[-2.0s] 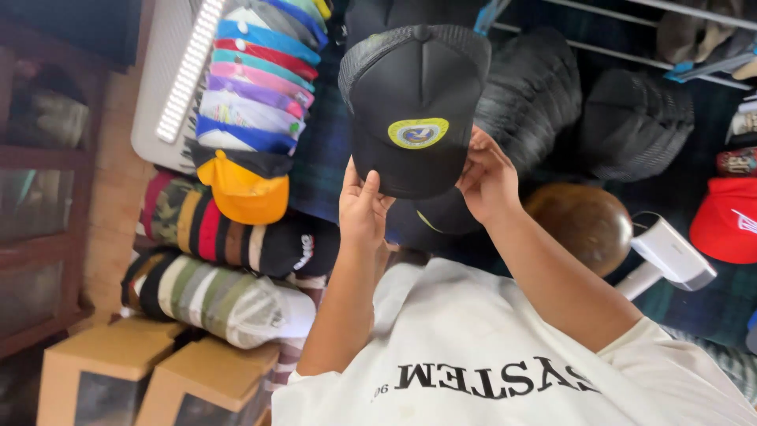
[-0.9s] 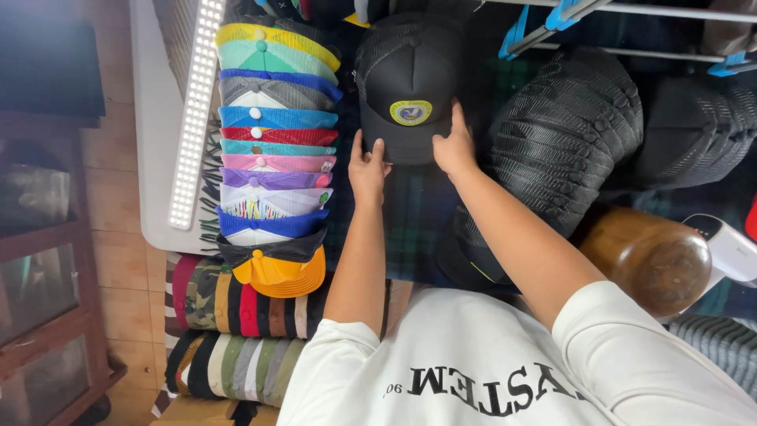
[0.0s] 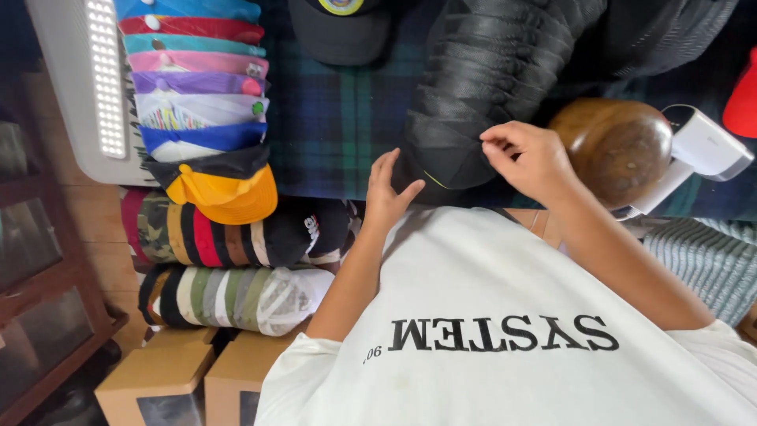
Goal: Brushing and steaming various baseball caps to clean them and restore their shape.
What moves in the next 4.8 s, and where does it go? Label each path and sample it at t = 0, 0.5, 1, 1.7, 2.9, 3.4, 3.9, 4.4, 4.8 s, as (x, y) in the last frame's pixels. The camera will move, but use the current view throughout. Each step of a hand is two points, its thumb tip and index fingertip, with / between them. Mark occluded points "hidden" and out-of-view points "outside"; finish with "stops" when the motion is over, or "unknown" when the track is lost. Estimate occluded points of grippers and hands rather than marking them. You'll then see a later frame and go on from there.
black mesh cap with round yellow badge: (450, 162) (446, 173) (587, 199) (559, 155) (546, 136) (548, 143) (547, 149) (572, 163) (565, 152)
left hand: (421, 181)/(396, 148) (430, 198)/(408, 178) (595, 220)/(586, 195) (556, 218)/(527, 182) (570, 208)/(527, 165) (552, 216)/(522, 160) (528, 201)/(514, 148) (656, 165)/(666, 143) (660, 122)/(653, 106)
right hand: (487, 148)/(483, 137) (526, 198)/(524, 181) (660, 198)/(634, 176) (656, 105)/(632, 99) (590, 189)/(588, 171) (589, 197)/(599, 173) (578, 205)/(606, 187) (532, 197)/(618, 192) (532, 198)/(609, 193)

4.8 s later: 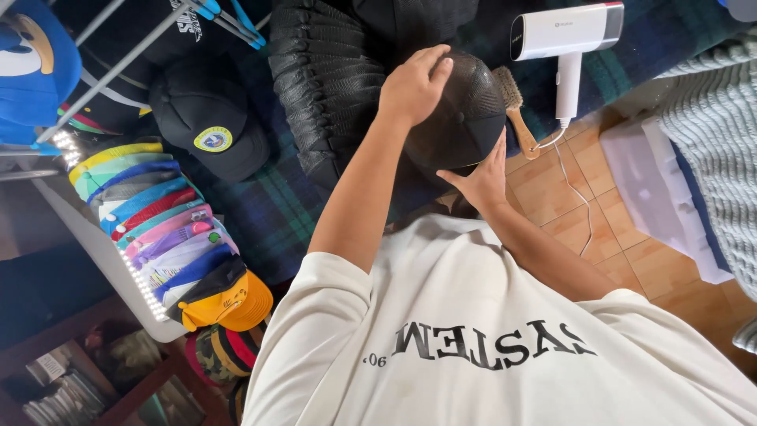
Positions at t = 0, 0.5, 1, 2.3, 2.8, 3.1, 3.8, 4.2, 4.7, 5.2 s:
black mesh cap with round yellow badge: (455, 116) (447, 120) (458, 117) (462, 115) (464, 115) (473, 110) (465, 112) (449, 121) (456, 119) (465, 110)
wooden bristle brush: (512, 103) (509, 101) (514, 111) (509, 135) (510, 133) (506, 127) (550, 136) (450, 42) (444, 34) (524, 66)
left hand: (445, 59)/(447, 48) (409, 141)/(387, 121) (470, 130)/(424, 102) (485, 124)/(424, 86) (485, 128)/(424, 88) (486, 127)/(426, 87) (484, 126)/(418, 89) (480, 134)/(401, 98) (482, 134)/(401, 98) (488, 135)/(403, 101)
right hand: (439, 172)/(501, 124) (517, 134)/(522, 111) (520, 137)/(523, 119) (502, 172)/(497, 167) (460, 178)/(491, 153) (458, 166)/(481, 146) (560, 174)/(558, 149) (489, 70)/(472, 48) (482, 43)/(460, 27) (546, 88)/(535, 73)

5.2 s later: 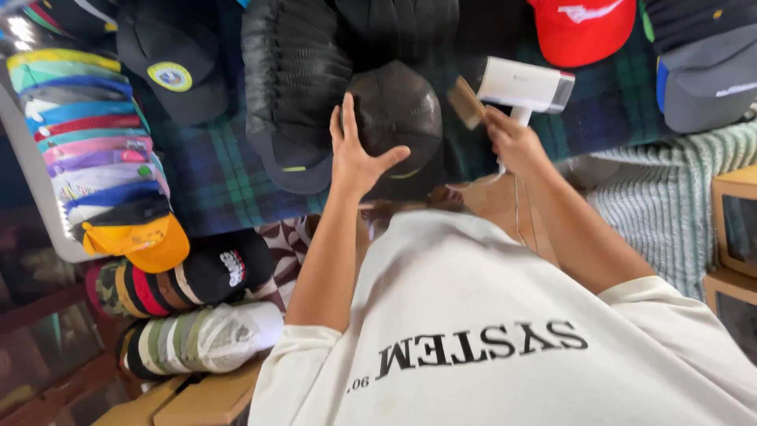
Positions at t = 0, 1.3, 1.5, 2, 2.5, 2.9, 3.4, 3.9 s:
wooden bristle brush: (470, 104) (433, 73) (446, 93) (424, 67) (432, 86) (395, 53) (456, 136) (450, 173)
left hand: (409, 153)/(343, 97) (411, 148)/(348, 95) (411, 148)/(348, 95) (412, 149)/(350, 97) (409, 152)/(352, 98) (410, 152)/(351, 99) (412, 152)/(351, 99) (386, 142)/(351, 101)
right hand: (486, 131)/(482, 115) (454, 109)/(452, 88) (468, 130)/(463, 108) (450, 99)/(443, 77) (464, 125)/(455, 100) (432, 69)/(420, 51) (477, 169)/(476, 145) (467, 209)/(466, 190)

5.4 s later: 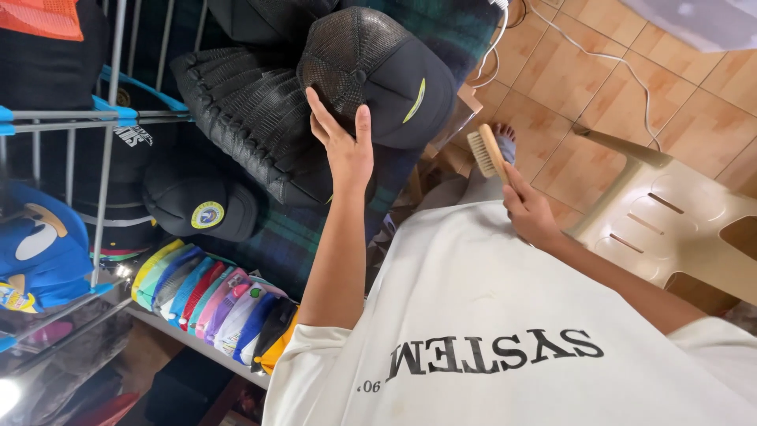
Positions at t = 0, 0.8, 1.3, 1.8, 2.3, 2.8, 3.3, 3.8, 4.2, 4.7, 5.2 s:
black mesh cap with round yellow badge: (373, 75) (367, 81) (364, 75) (358, 76) (350, 63) (363, 59) (367, 78) (346, 96) (355, 100) (357, 100) (357, 93)
wooden bristle brush: (487, 153) (470, 180) (430, 50) (428, 41) (455, 53) (290, 30) (312, 28) (323, 133) (295, 148) (328, 87) (289, 74)
left hand: (363, 109)/(309, 91) (362, 109)/(306, 93) (360, 111)/(305, 94) (360, 112)/(304, 96) (340, 106)/(298, 97) (343, 108)/(309, 108) (372, 117)/(331, 128) (376, 163)/(343, 154) (340, 172)/(320, 162) (356, 135)/(318, 118) (321, 134)/(293, 109)
right hand: (502, 186)/(499, 162) (497, 201)/(488, 180) (450, 95)/(447, 65) (451, 89)/(445, 63) (487, 48)/(468, 35) outside outside/(347, 9) (405, 192)/(359, 171) (384, 130)/(346, 43) (373, 122)/(347, 29) (371, 125)/(342, 41)

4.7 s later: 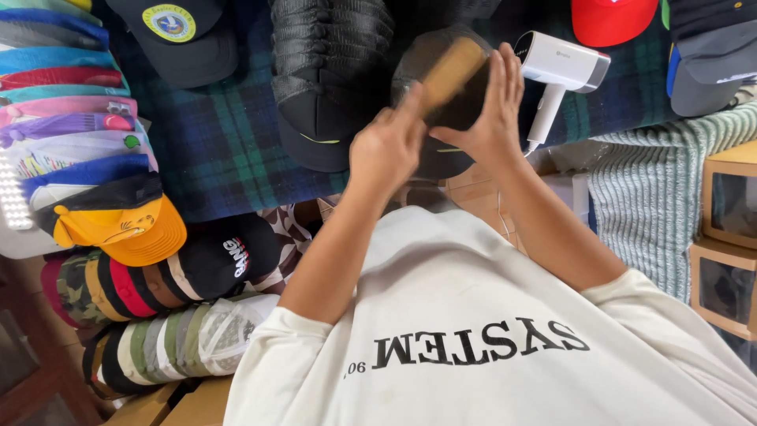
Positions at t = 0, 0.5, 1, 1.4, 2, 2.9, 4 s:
black mesh cap with round yellow badge: (445, 104) (451, 100) (443, 103) (443, 106) (444, 108) (467, 112) (458, 113)
wooden bristle brush: (450, 75) (439, 33) (392, 48) (411, 48) (387, 111) (401, 129) (395, 157)
left hand: (423, 125)/(417, 84) (403, 95)/(408, 55) (378, 89)/(376, 63) (391, 95)/(389, 66) (390, 152)/(377, 126) (432, 157)/(402, 150) (434, 179)/(406, 174)
right hand: (430, 128)/(495, 58) (425, 128)/(481, 59) (431, 127)/(483, 59) (431, 126)/(482, 61) (484, 41)/outside (479, 46)/(446, 24) (449, 72)/(426, 60)

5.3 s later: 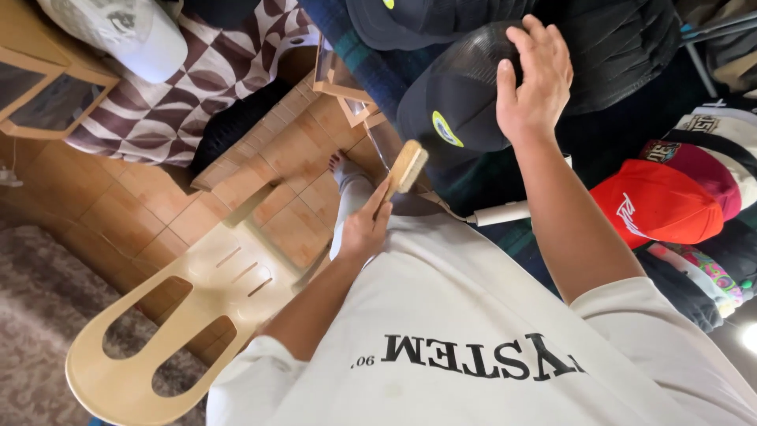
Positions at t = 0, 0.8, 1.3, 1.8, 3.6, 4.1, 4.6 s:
black mesh cap with round yellow badge: (465, 97) (485, 94) (467, 97) (467, 105) (466, 102) (470, 94) (500, 93)
wooden bristle brush: (406, 169) (430, 95) (431, 165) (418, 80) (344, 42) (442, 192) (450, 156)
left hand: (387, 201)/(387, 176) (408, 153)/(410, 126) (419, 205)/(414, 178) (400, 127)/(391, 99) (331, 88)/(325, 66) (413, 219)/(420, 198) (410, 186)/(422, 167)
right hand: (503, 64)/(511, 31) (541, 59)/(539, 34) (525, 57)/(524, 41) (521, 61)/(518, 49) (512, 62)/(530, 39) (514, 53)/(521, 41) (510, 193)/(505, 185)

